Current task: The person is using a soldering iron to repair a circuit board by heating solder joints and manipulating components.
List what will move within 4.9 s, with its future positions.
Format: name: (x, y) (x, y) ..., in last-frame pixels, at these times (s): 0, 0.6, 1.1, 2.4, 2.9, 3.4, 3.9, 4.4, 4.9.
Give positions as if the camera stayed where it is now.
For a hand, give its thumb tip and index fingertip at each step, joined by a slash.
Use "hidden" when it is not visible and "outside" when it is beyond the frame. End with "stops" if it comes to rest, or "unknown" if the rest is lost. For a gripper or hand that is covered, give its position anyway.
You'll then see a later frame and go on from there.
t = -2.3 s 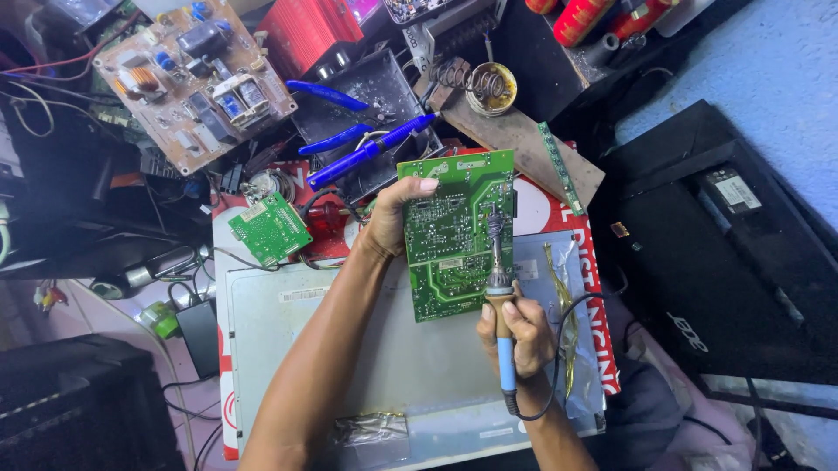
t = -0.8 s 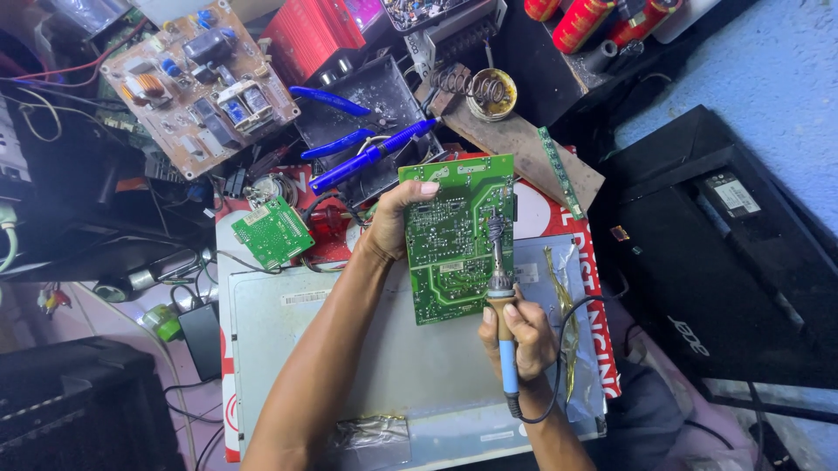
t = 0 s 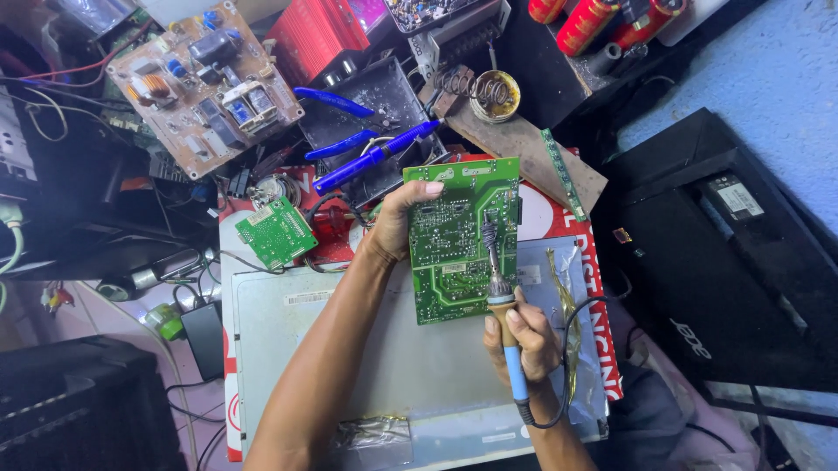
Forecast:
left hand: (436, 190)/(466, 186) (443, 190)/(474, 188) (463, 193)/(471, 184) (457, 200)/(457, 180) stops
right hand: (490, 324)/(509, 321) (485, 315)/(504, 318) (487, 311)/(503, 307) stops

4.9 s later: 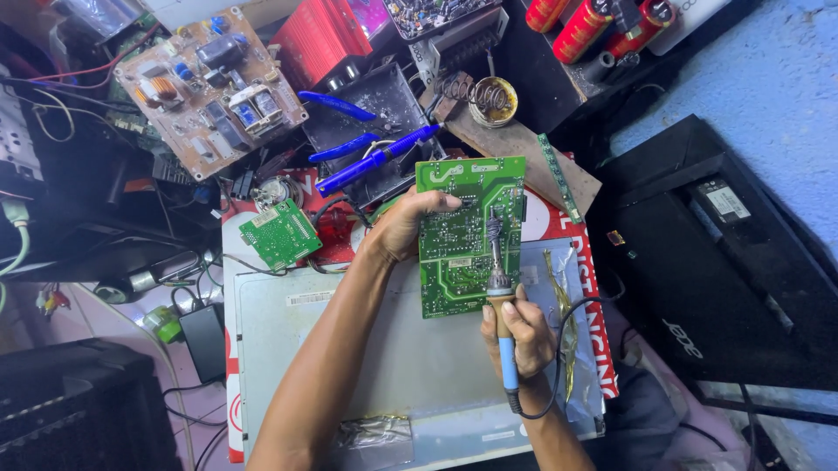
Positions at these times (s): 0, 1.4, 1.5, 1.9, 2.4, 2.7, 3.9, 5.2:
blue-handled soldering iron: (501, 306) (504, 305) (512, 303) (589, 241) (597, 219) (596, 214) (592, 229) (590, 234)
left hand: (458, 205)/(465, 187) (449, 207)/(452, 185) (447, 202)/(458, 205) (449, 204)/(452, 184) (455, 204)/(458, 188) (459, 201)/(463, 183) stops
right hand: (488, 308)/(503, 305) (492, 306)/(507, 303) (500, 310)/(517, 312) (589, 241)/(593, 231) (615, 210)/(596, 211) (612, 203)/(589, 209) (609, 220)/(582, 225) (602, 226)/(591, 230)

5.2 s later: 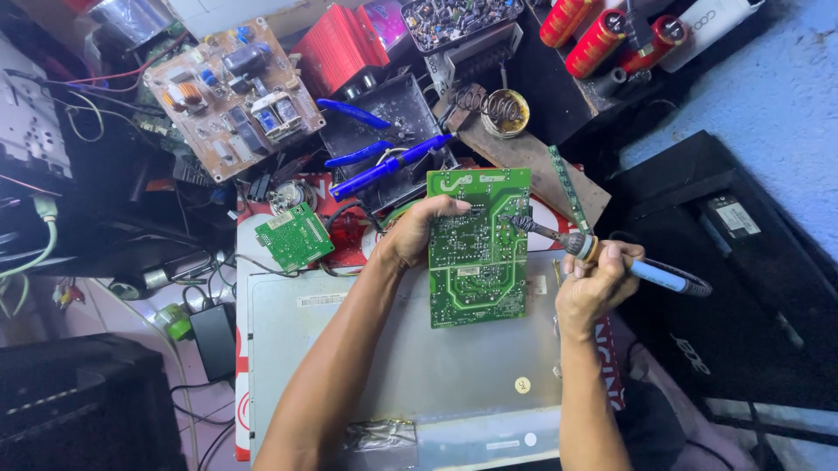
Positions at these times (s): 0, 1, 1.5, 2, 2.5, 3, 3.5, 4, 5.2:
right hand: (612, 245)/(601, 248) (607, 242)/(597, 246) (609, 233)/(596, 249) (606, 237)/(598, 248) (601, 237)/(602, 240) (601, 240)/(604, 242) (606, 238)/(602, 246) (587, 242)/(593, 232) (608, 239)/(596, 257)

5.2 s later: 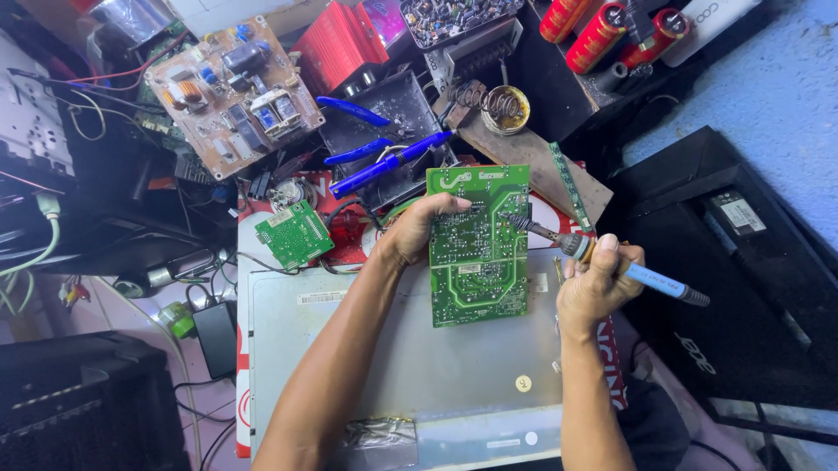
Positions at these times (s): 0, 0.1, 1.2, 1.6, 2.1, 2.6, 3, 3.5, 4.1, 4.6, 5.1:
right hand: (609, 237)/(597, 255) (609, 238)/(597, 257) (611, 245)/(601, 262) (612, 256)/(602, 267) (608, 252)/(597, 265) (612, 235)/(600, 246) (630, 240)/(599, 231) (622, 236)/(595, 236) stops

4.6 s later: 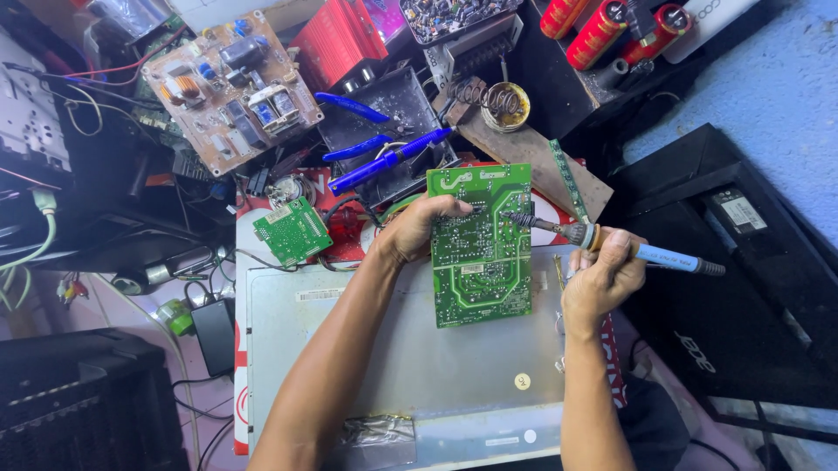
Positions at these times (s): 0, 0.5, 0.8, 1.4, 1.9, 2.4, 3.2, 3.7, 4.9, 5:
large green circuit board: (481, 245) (482, 244) (481, 245) (481, 243) (482, 243) (484, 241) (505, 236) (495, 234) (435, 228) (416, 214)
blue-handled soldering iron: (609, 241) (608, 239) (607, 241) (627, 242) (612, 233) (581, 223) (607, 225) (627, 228) (615, 223) (616, 223)
left hand: (471, 211)/(473, 192) (471, 212)/(474, 193) (469, 213)/(474, 193) (470, 206)/(474, 192) (473, 192)/(476, 185) (475, 187)/(480, 183) (489, 184)/(488, 172) (466, 163)/(470, 177) (459, 172)/(470, 188) (456, 174)/(467, 190)
right hand: (624, 233)/(600, 234) (624, 230)/(600, 232) (624, 232)/(601, 234) (649, 241)/(629, 231) (605, 244)/(618, 231) (532, 235)/(570, 225) (559, 225)/(603, 225) (604, 235)/(628, 231) (586, 235)/(610, 227) (588, 234)/(610, 227)

